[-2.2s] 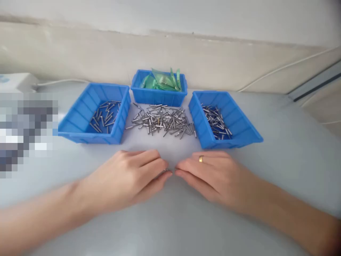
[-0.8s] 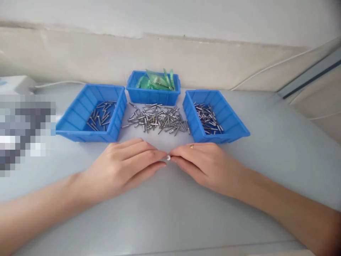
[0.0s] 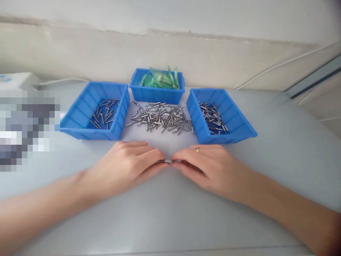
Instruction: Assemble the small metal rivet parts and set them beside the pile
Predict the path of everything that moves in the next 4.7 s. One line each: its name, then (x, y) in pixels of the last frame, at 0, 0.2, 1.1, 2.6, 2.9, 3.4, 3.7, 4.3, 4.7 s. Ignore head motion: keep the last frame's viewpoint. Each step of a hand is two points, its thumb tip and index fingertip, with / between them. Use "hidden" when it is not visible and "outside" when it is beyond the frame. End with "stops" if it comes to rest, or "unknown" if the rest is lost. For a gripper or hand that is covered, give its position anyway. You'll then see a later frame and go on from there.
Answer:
small silver rivet: (169, 161) (168, 160) (170, 159) (170, 165) (171, 170) (163, 183) (167, 159) (169, 155) (169, 152)
left hand: (164, 164)/(159, 163) (165, 165)/(157, 164) (161, 160)/(160, 162) (165, 170)/(165, 162) (166, 173)/(169, 167) (161, 174)/(164, 177) (162, 163)/(162, 159) (159, 158)/(154, 160) (160, 158)/(154, 162)
right hand: (177, 164)/(178, 167) (179, 160)/(179, 165) (177, 161)/(177, 167) (177, 168)/(180, 173) (176, 169)/(180, 173) (177, 166)/(178, 170) (177, 161)/(178, 164) (179, 155)/(180, 160) (179, 155)/(178, 152)

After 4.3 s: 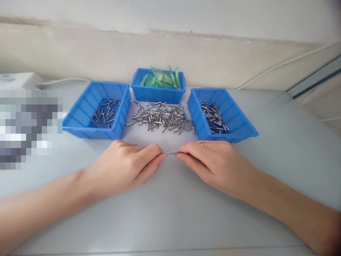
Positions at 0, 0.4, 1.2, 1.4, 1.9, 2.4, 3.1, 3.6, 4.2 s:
small silver rivet: (170, 154) (170, 151) (170, 171) (169, 183) (169, 161) (171, 159) (172, 155) (170, 162) (170, 183)
left hand: (160, 157)/(155, 159) (161, 156)/(155, 160) (165, 172)/(174, 168) (164, 177)/(169, 178) (162, 164)/(160, 162) (162, 162)/(156, 165) (159, 163)/(147, 170) (163, 162)/(160, 163) (163, 172)/(169, 176)
right hand: (180, 153)/(182, 159) (180, 153)/(179, 151) (179, 164)/(180, 170) (177, 166)/(178, 169) (177, 163)/(178, 165) (180, 160)/(182, 165) (179, 157)/(179, 157) (178, 164)/(182, 170) (176, 168)/(180, 171)

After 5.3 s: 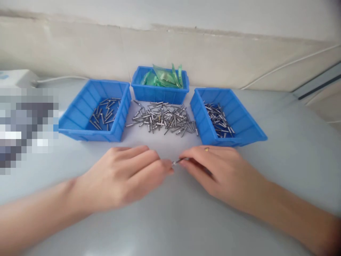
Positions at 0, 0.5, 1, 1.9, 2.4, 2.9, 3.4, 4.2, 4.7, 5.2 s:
small silver rivet: (176, 162) (175, 165) (173, 161) (177, 161) (168, 147) hidden hidden hidden hidden hidden
small bunch of silver rivets: hidden hidden hidden hidden hidden hidden (178, 133) (169, 143) stops
left hand: (164, 169)/(163, 171) (162, 169)/(156, 173) (161, 163)/(161, 161) (162, 167)/(154, 173) (161, 157)/(160, 148) (159, 159)/(151, 165) (160, 160)/(152, 163) (163, 169)/(159, 167) (168, 175)/(167, 165) (166, 171)/(167, 164)
right hand: (186, 162)/(183, 165) (190, 163)/(202, 179) (184, 166)/(192, 176) (187, 172)/(179, 155) (191, 168)/(179, 164) (196, 159)/(192, 112) (185, 163)/(175, 146) (191, 161)/(175, 149) (186, 171)/(171, 164) (184, 180)/(171, 174)

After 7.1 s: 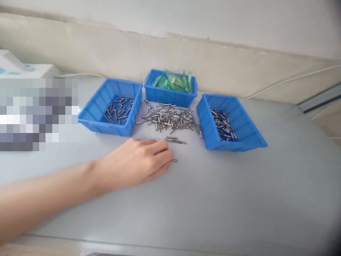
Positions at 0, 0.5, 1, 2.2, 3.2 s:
small silver rivet: (174, 160) (176, 160) (175, 157) (182, 162) (180, 163)
left hand: (169, 161)/(163, 161) (168, 160)/(163, 161) (168, 159)/(166, 161) (177, 165)/(176, 164) (177, 166)/(176, 164)

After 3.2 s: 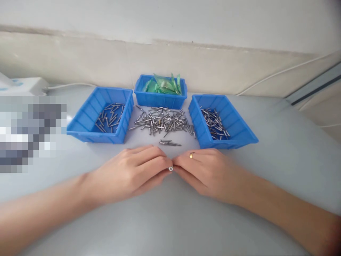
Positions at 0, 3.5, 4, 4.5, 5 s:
small silver rivet: (170, 169) (169, 164) (161, 152) (167, 158) (171, 157)
left hand: (166, 172)/(166, 170) (163, 166)/(159, 167) (158, 157)/(152, 160) (161, 161)/(158, 161) (162, 160)/(158, 162)

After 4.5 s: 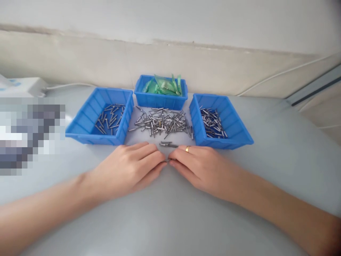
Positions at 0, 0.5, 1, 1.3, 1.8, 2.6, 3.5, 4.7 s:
small silver rivet: (168, 161) (172, 160) (172, 167) (168, 169) (170, 161) (166, 161) (172, 166) (169, 172)
blue plastic bin of metal pins: (218, 122) (218, 122) (218, 122) (218, 122) (222, 124) (227, 128) stops
left hand: (162, 164)/(159, 164) (163, 163)/(159, 164) (167, 171)/(169, 167) (161, 169)/(164, 173) (163, 166)/(163, 166) (164, 166)/(164, 163) (166, 170)/(165, 168) (164, 172)/(158, 173)
right hand: (172, 161)/(175, 168) (174, 164)/(179, 168) (174, 164)/(180, 170) (177, 163)/(184, 161) (204, 140)/(210, 149) (177, 162)/(175, 168) (180, 164)/(182, 173) (177, 173)/(182, 176)

